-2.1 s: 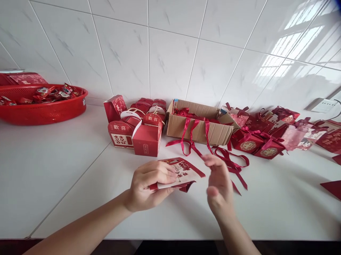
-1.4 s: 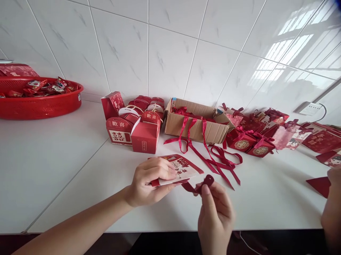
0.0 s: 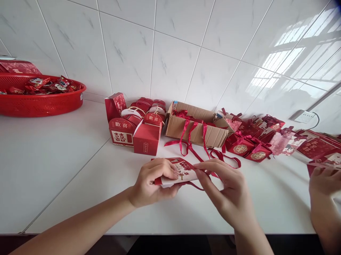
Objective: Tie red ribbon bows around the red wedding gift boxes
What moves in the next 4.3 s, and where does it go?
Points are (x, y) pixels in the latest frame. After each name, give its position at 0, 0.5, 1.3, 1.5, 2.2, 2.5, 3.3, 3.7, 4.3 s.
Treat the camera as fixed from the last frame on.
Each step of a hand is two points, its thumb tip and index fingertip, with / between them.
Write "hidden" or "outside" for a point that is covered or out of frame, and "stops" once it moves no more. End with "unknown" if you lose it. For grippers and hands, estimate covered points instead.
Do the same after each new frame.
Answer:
red gift box with cartoon couple picture: (180, 172) (177, 172) (173, 171) (175, 171) (175, 183) (178, 183) (176, 182) (175, 182) (180, 185)
short dark red ribbon strap: (201, 187) (201, 182) (197, 187) (196, 187) (193, 181) (191, 177) (185, 169) (184, 164) (182, 160)
left hand: (183, 185)/(179, 183) (184, 187)/(178, 184) (181, 187)/(186, 171) (177, 186)/(186, 176) (175, 177)/(178, 174) (176, 176)/(179, 172) (175, 169)/(176, 168) (175, 165)/(174, 159) (176, 164)/(173, 164)
right hand: (199, 175)/(195, 172) (190, 178)/(184, 177) (190, 193)/(179, 184) (191, 185)/(179, 184) (188, 180)/(179, 176) (186, 179)/(182, 174) (184, 171)/(183, 162) (180, 169)/(178, 160) (189, 162)/(184, 164)

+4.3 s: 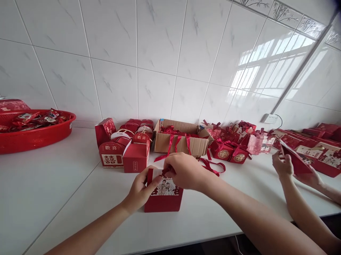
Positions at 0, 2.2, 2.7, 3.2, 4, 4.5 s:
red gift box with cartoon couple picture: (165, 193) (243, 163) stops
red floral gift box with gold characters: (105, 130) (105, 130) (105, 130) (104, 127) (186, 170) (169, 173)
short dark red ribbon strap: (168, 172) hidden hidden (253, 150) stops
left hand: (162, 176)/(160, 177) (102, 180)/(84, 164) unknown

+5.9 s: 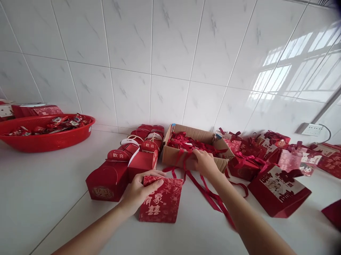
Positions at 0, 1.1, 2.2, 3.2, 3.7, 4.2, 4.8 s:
red floral gift box with gold characters: (161, 200) (171, 204) (173, 193) (179, 177) stops
cardboard box of red ribbons: (195, 150) (202, 157) (201, 155) (200, 158) stops
short red ribbon strap with gold stud: hidden hidden (217, 153) (209, 210) (200, 215) (177, 212) (179, 197)
left hand: (164, 180)/(164, 180) (173, 188)/(174, 188) (177, 172)/(177, 171) (189, 196)/(185, 202) (185, 198)/(185, 201) (178, 193)/(177, 202) (179, 196)/(181, 199)
right hand: (196, 160)/(192, 154) (181, 161)/(179, 162) (209, 145)/(208, 144) (198, 191)/(198, 187) (186, 200)/(186, 196) (190, 198)/(184, 189) (185, 197)/(182, 192)

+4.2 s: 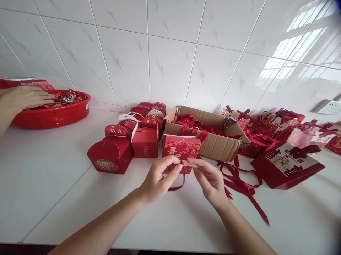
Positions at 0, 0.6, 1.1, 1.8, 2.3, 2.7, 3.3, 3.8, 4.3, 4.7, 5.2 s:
red floral gift box with gold characters: (181, 151) (181, 151) (181, 151) (181, 151) (181, 151) (181, 151) (181, 151) (181, 151) (181, 151) (179, 157) (183, 162)
short red ribbon strap with gold stud: (179, 183) (181, 169) (181, 168) (182, 168) (183, 170) (184, 170) (186, 176) (188, 182) (190, 177) (200, 160) (202, 163)
left hand: (181, 166)/(180, 174) (181, 169)/(183, 171) (179, 169)/(181, 171) (177, 168)/(178, 175) (182, 171)/(183, 176) (182, 171)/(186, 175) (187, 178)/(190, 181) (188, 175)/(186, 180) (181, 169)/(179, 168) (173, 145)/(160, 130) (176, 150)/(167, 135)
right hand: (193, 171)/(187, 162) (187, 170)/(184, 165) (182, 172)/(181, 166) (184, 169)/(181, 168) (187, 169)/(182, 168) (188, 170)/(183, 168) (192, 179)/(185, 172) (189, 182)/(189, 177) (190, 175)/(190, 173) (203, 160)/(203, 160) (202, 161)/(202, 161)

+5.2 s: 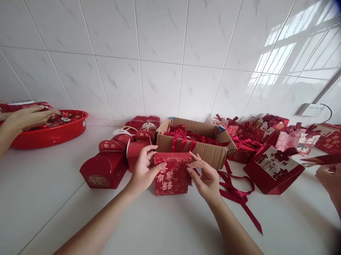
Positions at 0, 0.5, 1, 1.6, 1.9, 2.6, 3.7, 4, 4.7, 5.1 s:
red floral gift box with gold characters: (172, 174) (170, 181) (168, 185) (168, 186) (168, 187) (176, 184) (169, 185) (171, 185) (175, 187) (174, 188)
short red ribbon strap with gold stud: (190, 174) (187, 181) (180, 181) (179, 181) (179, 181) (174, 175) (158, 181) (161, 186) (165, 185) (165, 186)
left hand: (165, 162)/(157, 148) (166, 166)/(164, 153) (165, 168)/(166, 166) (166, 171)/(167, 172) (166, 172)/(167, 174) (177, 187)/(168, 181) (158, 173)/(160, 168) (157, 187)/(166, 182) (166, 180)/(170, 181) (167, 183)/(172, 185)
right hand: (190, 171)/(189, 172) (188, 174)/(186, 174) (178, 179)/(175, 182) (176, 178)/(174, 178) (176, 179)/(173, 179) (181, 176)/(187, 178) (174, 196)/(174, 197) (175, 195)/(177, 195) stops

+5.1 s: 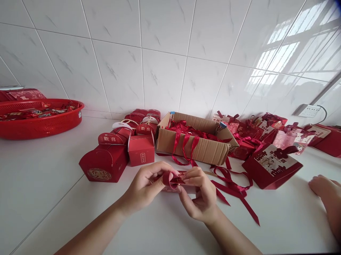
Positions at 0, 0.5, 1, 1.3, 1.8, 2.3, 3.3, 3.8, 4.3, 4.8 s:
red floral gift box with gold characters: (180, 181) (175, 180) (177, 175) (177, 177) (181, 177) (173, 184) outside (287, 167) stops
cardboard box of red ribbons: (194, 138) (194, 138) (194, 138) (194, 138) (194, 138) (194, 138) (194, 138) (194, 138) (194, 138) (190, 126)
short red ribbon strap with gold stud: (170, 179) (167, 189) (171, 195) (170, 193) (180, 191) (163, 194) (196, 226) (315, 152) (308, 153) (308, 153)
left hand: (174, 177)/(178, 179) (173, 187)/(178, 187) (173, 183)/(178, 188) (172, 181)/(177, 183) (173, 183)/(176, 183) (173, 181)/(168, 177) (148, 164)/(156, 195) (163, 157)/(168, 179) (184, 184)/(182, 190) (182, 193)/(185, 192)
right hand: (181, 188)/(184, 186) (182, 187)/(186, 189) (182, 187)/(177, 179) (181, 185)/(179, 181) (182, 184)/(181, 183) (181, 186)/(180, 185) outside/(201, 245) (285, 166)/(297, 170) (238, 163)/(241, 157) (187, 153)/(186, 150)

